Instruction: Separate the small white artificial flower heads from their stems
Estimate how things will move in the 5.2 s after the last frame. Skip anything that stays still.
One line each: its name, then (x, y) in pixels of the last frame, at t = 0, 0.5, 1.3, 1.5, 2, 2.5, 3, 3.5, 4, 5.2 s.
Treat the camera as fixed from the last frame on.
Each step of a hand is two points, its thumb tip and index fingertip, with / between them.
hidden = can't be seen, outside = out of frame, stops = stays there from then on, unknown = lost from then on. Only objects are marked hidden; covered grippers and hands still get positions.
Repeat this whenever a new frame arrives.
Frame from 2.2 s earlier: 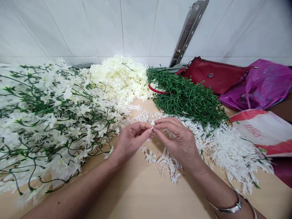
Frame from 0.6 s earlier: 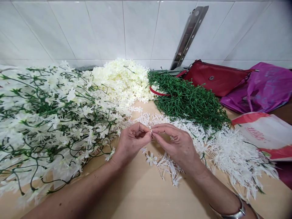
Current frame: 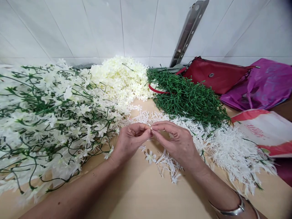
right hand: (154, 131)/(149, 131) (155, 131)/(149, 131) (154, 132)/(149, 132) (156, 132)/(153, 135) (154, 133)/(151, 132) (154, 132)/(152, 133) (153, 131)/(151, 130) (155, 133)/(153, 133) (157, 122)/(153, 116) (150, 129)/(152, 126)

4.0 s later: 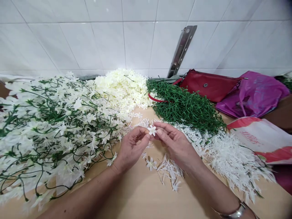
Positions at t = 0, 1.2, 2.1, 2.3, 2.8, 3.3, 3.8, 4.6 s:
small white artificial flower head: (152, 130) (150, 134) (149, 134) (148, 135) (146, 133) (146, 133) (147, 132) (149, 132)
left hand: (149, 135)/(150, 138) (155, 137)/(150, 137) (150, 133)/(147, 134) (151, 136)/(149, 135) (147, 132)/(147, 133) (150, 131)/(146, 135) (148, 132)/(145, 133) (150, 131)/(149, 136)
right hand: (156, 130)/(153, 124) (150, 137)/(152, 134) (156, 130)/(155, 126) (150, 135)/(151, 136) (147, 131)/(148, 133) (149, 133)/(149, 134) (148, 131)/(150, 132) (153, 131)/(149, 133)

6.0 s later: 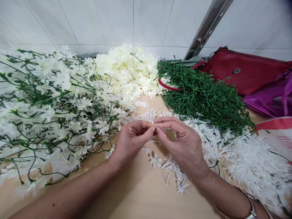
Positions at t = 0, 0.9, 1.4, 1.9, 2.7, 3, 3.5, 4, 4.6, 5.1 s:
left hand: (157, 129)/(157, 131) (158, 130)/(152, 131) (157, 129)/(153, 131) (159, 126)/(155, 131) (160, 125)/(156, 131) (159, 126)/(155, 132) (159, 127)/(155, 131) (159, 125)/(155, 130) (157, 125)/(153, 131) (157, 128)/(151, 130)

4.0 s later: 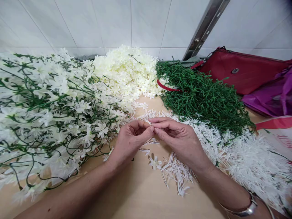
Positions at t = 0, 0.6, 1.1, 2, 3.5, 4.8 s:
small white artificial flower head: (149, 123) (148, 123) (151, 122) (157, 125) (157, 126) (154, 125)
right hand: (154, 130)/(151, 128) (154, 131)/(150, 129) (154, 131)/(152, 131) (159, 129)/(161, 130) (159, 126)/(161, 127) (158, 128)/(155, 129)

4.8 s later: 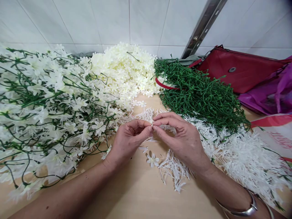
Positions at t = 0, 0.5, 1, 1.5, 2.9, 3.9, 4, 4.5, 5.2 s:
small white artificial flower head: (151, 123) (155, 123) (153, 124) (161, 118) (143, 134) (143, 134) stops
left hand: (155, 127)/(154, 130) (156, 125)/(158, 125) unknown
right hand: (155, 126)/(152, 126) (159, 124)/(157, 125) (159, 126)/(157, 129) (166, 121)/(162, 124) (147, 137)/(144, 141) (146, 138)/(144, 141) (146, 138)/(144, 142) (147, 140)/(143, 142) (146, 140)/(140, 143)

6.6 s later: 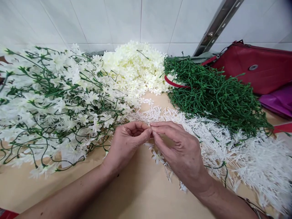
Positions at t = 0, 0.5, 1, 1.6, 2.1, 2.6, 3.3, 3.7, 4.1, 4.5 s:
small white artificial flower head: (150, 125) (150, 125) (150, 126) (148, 125) (150, 128) (151, 130) (151, 132) (152, 127) (153, 125) (156, 126)
left hand: (158, 131)/(152, 132) (161, 135)/(152, 132) (157, 132)/(151, 130) (152, 133)/(147, 132) (150, 134)/(148, 134) (151, 134)/(148, 135) (151, 134)/(148, 135) (152, 133)/(150, 133) (152, 131)/(151, 133) (154, 125)/(150, 132)
right hand: (155, 132)/(149, 135) (155, 131)/(148, 132) (155, 130)/(149, 132) (153, 131)/(147, 130) (151, 132)/(149, 133) (151, 133)/(151, 134) (151, 132)/(151, 134) (153, 131)/(154, 132) (152, 132)/(152, 133) (157, 125)/(158, 125)

